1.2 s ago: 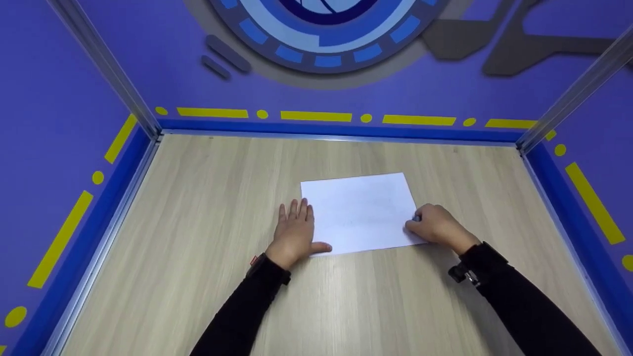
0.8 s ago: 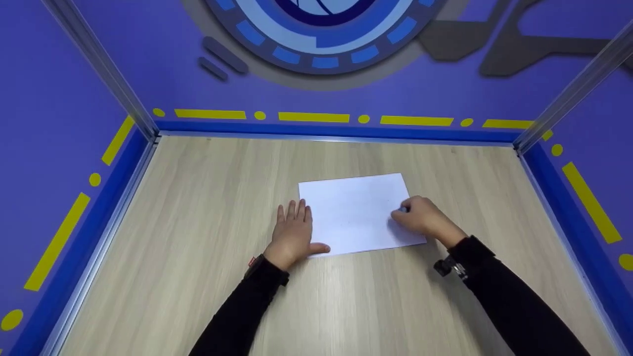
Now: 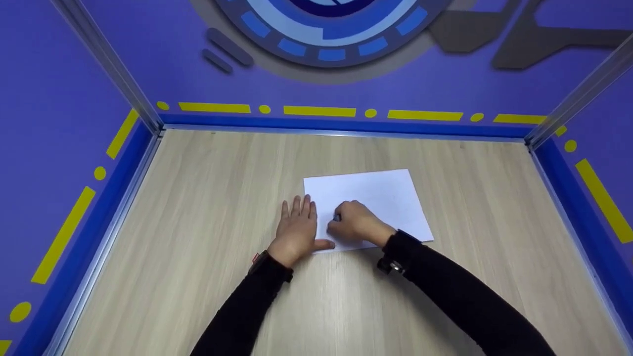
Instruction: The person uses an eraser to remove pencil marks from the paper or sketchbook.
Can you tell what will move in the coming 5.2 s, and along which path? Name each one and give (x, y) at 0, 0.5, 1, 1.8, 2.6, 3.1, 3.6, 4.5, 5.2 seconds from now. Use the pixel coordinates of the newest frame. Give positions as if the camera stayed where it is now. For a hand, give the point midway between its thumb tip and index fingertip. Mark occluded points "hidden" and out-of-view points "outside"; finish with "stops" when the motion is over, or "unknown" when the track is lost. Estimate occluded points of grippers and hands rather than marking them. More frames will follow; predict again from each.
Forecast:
small blue eraser: (337, 217) (408, 218) (421, 213) (358, 222) (424, 220) (370, 215) (349, 214) (431, 215) (350, 209)
right hand: (342, 232) (409, 228) (420, 224) (364, 234) (425, 230) (374, 225) (353, 228) (428, 226) (353, 219)

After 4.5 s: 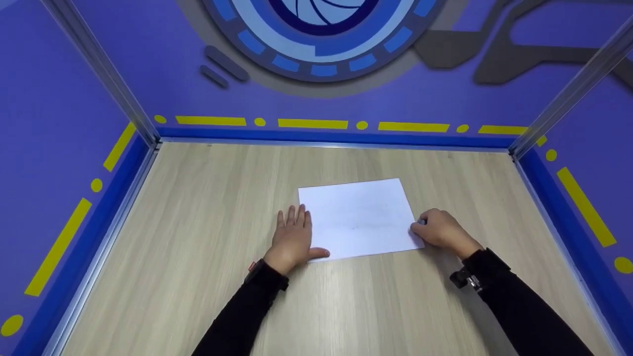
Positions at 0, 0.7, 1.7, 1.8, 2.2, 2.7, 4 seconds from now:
small blue eraser: (421, 222) (343, 218) (380, 206) (396, 204) (408, 206) (358, 217) (406, 208)
right hand: (419, 233) (346, 227) (380, 218) (396, 217) (407, 218) (360, 229) (405, 220)

